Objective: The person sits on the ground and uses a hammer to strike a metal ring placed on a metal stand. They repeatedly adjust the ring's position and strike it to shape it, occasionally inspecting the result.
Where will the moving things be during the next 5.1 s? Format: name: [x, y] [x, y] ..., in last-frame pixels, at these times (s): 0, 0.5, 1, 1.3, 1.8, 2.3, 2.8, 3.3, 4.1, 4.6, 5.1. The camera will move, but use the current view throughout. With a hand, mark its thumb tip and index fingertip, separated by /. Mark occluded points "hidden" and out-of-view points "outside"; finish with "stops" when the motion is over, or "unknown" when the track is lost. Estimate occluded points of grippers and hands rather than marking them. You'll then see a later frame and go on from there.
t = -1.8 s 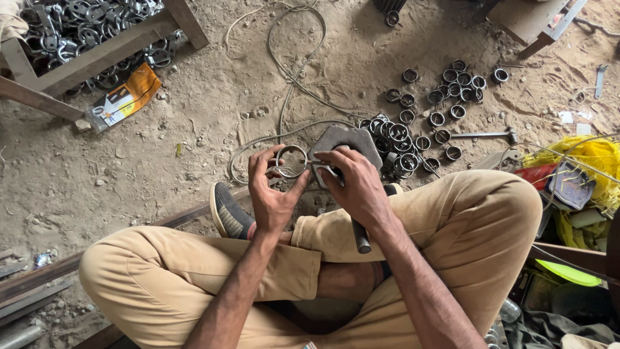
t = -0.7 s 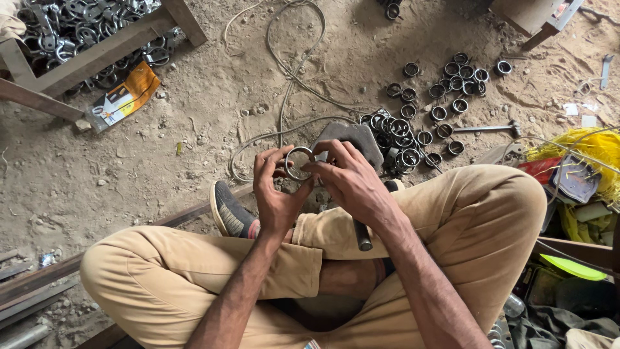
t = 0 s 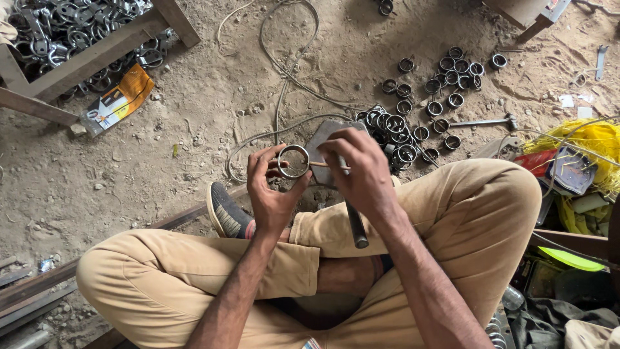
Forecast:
wide steel sleeve ring: [294, 161] [263, 155] [259, 156] [261, 156] [251, 152] [279, 162] [309, 183] [309, 192] [297, 184] stops
thin brown rod: [329, 166] [295, 162] [284, 174] [280, 175] [265, 179] [293, 209] [314, 219] [316, 214] [313, 198] stops
small thin silver ring: hidden hidden hidden hidden [491, 312] [497, 303] [362, 188] [327, 183] [302, 182] [302, 186] [302, 187]
left hand: [310, 174]/[285, 147] [279, 165]/[266, 147] [260, 167]/[257, 143] [261, 168]/[257, 142] [247, 166]/[248, 139] [275, 179]/[278, 146] [320, 212]/[312, 162] [323, 209]/[308, 171] [316, 207]/[290, 163] stops
right hand: [325, 151]/[322, 146] [302, 184]/[295, 167] [436, 220]/[436, 196] [531, 319]/[533, 305] [489, 318]/[497, 310] [508, 310]/[512, 306] [374, 208]/[373, 198] [331, 197]/[326, 173] [318, 210]/[317, 196] stops

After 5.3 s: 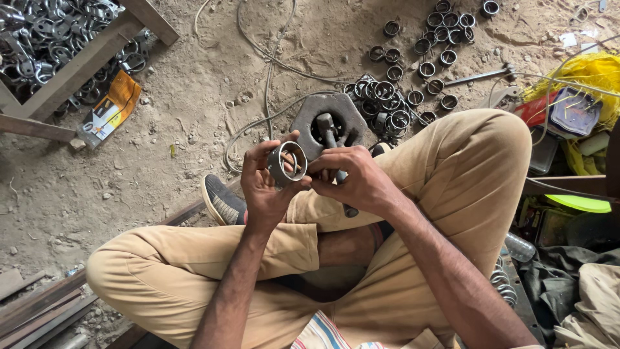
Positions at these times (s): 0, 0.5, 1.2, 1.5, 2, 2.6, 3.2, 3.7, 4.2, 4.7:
wide steel sleeve ring: [288, 163] [292, 163] [303, 152] [304, 153] [301, 149] [287, 144] [287, 148] [382, 256] [244, 155] [249, 146]
thin brown rod: [306, 171] [309, 169] [315, 150] [316, 150] [314, 145] [325, 130] [349, 105] [360, 103] [353, 102] hidden
small thin silver ring: [290, 164] [293, 163] [306, 152] [307, 151] [305, 154] [288, 146] [298, 164] [303, 213] [310, 278] hidden
left hand: [310, 184]/[279, 144] [314, 182]/[283, 143] [315, 177]/[294, 134] [316, 176]/[294, 135] [312, 171]/[292, 131] [302, 165]/[278, 129] [277, 155]/[284, 135] [380, 295]/[385, 224] [239, 177]/[235, 139] [260, 160]/[236, 133]
right hand: [313, 186]/[309, 172] [314, 186]/[310, 169] [325, 153]/[321, 142] [328, 154]/[319, 141] [328, 144]/[321, 140] [348, 126]/[339, 122] [369, 112]/[366, 106] [378, 108]/[368, 106] [375, 110]/[362, 110] [339, 280]/[330, 273]

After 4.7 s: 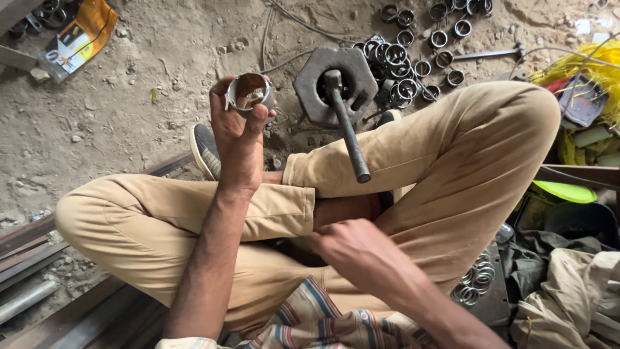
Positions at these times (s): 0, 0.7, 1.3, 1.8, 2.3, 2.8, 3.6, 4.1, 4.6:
wide steel sleeve ring: [249, 93] [278, 84] [285, 62] [298, 70] [307, 72] [307, 71] [298, 54] [304, 68] [305, 69]
steel hammer with dark handle: [347, 125] [347, 125] [345, 122] [342, 117] [331, 93] [337, 83] [357, 81] [344, 80] [338, 85]
left hand: [262, 110]/[235, 76] [260, 93]/[262, 59] [297, 77]/[277, 50] [309, 82]/[288, 48] [319, 88]/[289, 41] [317, 89]/[286, 42] [295, 67]/[279, 52] [309, 82]/[295, 51] [311, 89]/[296, 55]
right hand: [331, 246]/[321, 238] [322, 126]/[340, 90] [341, 138]/[340, 95] [341, 140]/[333, 93] [349, 139]/[342, 95] [348, 127]/[348, 81] [357, 126]/[367, 88] [348, 129]/[344, 89] [347, 130]/[345, 88]

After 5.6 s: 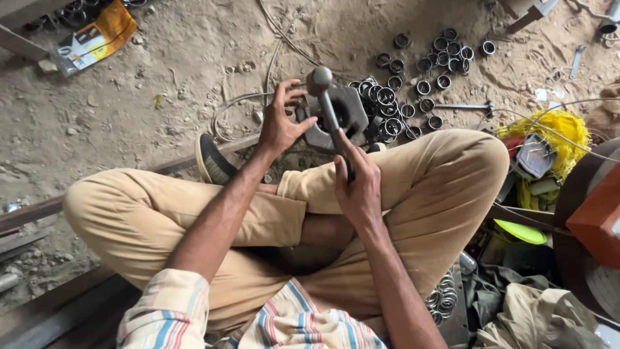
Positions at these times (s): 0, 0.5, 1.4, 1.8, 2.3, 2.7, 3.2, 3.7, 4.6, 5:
wide steel sleeve ring: [312, 104] [314, 103] [303, 90] [308, 101] [307, 100] [309, 98] [310, 97] [300, 83] [300, 87] [299, 93]
steel hammer with dark handle: [333, 123] [330, 122] [351, 119] [337, 121] [337, 122] [339, 119] [347, 112] [353, 119] [345, 119] [343, 119]
left hand: [316, 123]/[297, 83] [317, 120]/[290, 76] [314, 106]/[296, 67] [310, 111]/[307, 86] [314, 115]/[306, 77] [314, 114]/[288, 66] [316, 111]/[295, 70] [311, 95]/[289, 73] [310, 97]/[287, 73] [308, 103]/[293, 81]
right hand: [338, 157]/[341, 128] [336, 157]/[338, 126] [345, 153]/[357, 124] [339, 155]/[344, 125] [342, 154]/[343, 126] [344, 151]/[344, 122] [346, 148]/[356, 119] [348, 148]/[360, 120] [341, 149]/[352, 118] [341, 150]/[350, 119]

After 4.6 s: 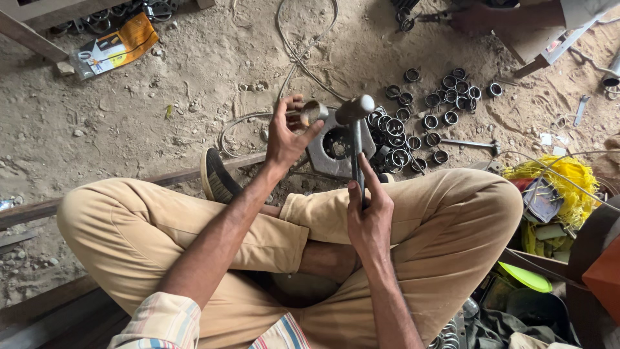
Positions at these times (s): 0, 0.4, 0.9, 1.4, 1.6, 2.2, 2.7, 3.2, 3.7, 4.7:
wide steel sleeve ring: [313, 113] [310, 119] [323, 125] [323, 124] [311, 116] [320, 116] [309, 119] [319, 123] [305, 120] [300, 122]
steel hammer with dark handle: [356, 150] [355, 150] [349, 151] [343, 146] [364, 150] [353, 149] [355, 149] [353, 150] [359, 150] [370, 150]
left hand: [322, 124]/[300, 99] [319, 130]/[305, 107] [324, 142]/[306, 104] [325, 142]/[308, 106] [319, 130]/[308, 103] [326, 131]/[310, 96] [317, 130]/[310, 104] [321, 138]/[307, 97] [312, 125]/[309, 115] [299, 122]/[296, 119]
right hand: [350, 180]/[363, 150] [351, 182]/[362, 151] [349, 183]/[358, 155] [346, 182]/[354, 153] [358, 181]/[370, 156] [347, 178]/[361, 152] [348, 178]/[361, 151] [349, 182]/[361, 157] [352, 182]/[366, 154] [358, 180]/[378, 156]

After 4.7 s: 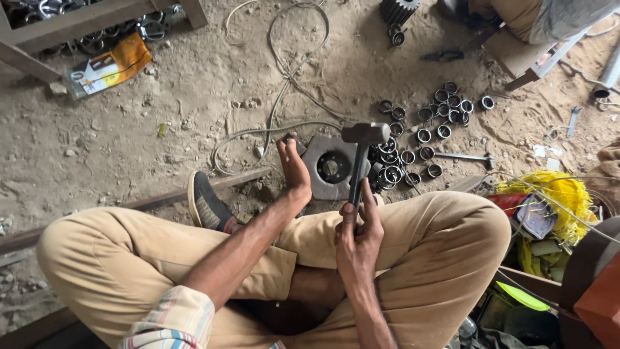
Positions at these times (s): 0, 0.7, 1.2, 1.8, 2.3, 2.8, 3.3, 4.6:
wide steel sleeve ring: [291, 142] [295, 153] [294, 172] [310, 153] [314, 155] [330, 164] stops
steel hammer with dark handle: [357, 174] [337, 183] [335, 184] [339, 176] [337, 179] [338, 179] [380, 174] [374, 175]
left hand: [290, 142]/[287, 138] [275, 163]/[300, 133] [273, 175]/[303, 148] [322, 168]/[306, 135] [327, 168]/[306, 125] [320, 165]/[313, 135] [335, 171]/[331, 162] [341, 191]/[334, 182]
right hand: [346, 205]/[366, 179] [333, 213]/[344, 178] [325, 211]/[340, 181] [334, 211]/[349, 179] [334, 212]/[345, 180] [333, 207]/[347, 177] [364, 204]/[387, 181] [353, 205]/[351, 189]

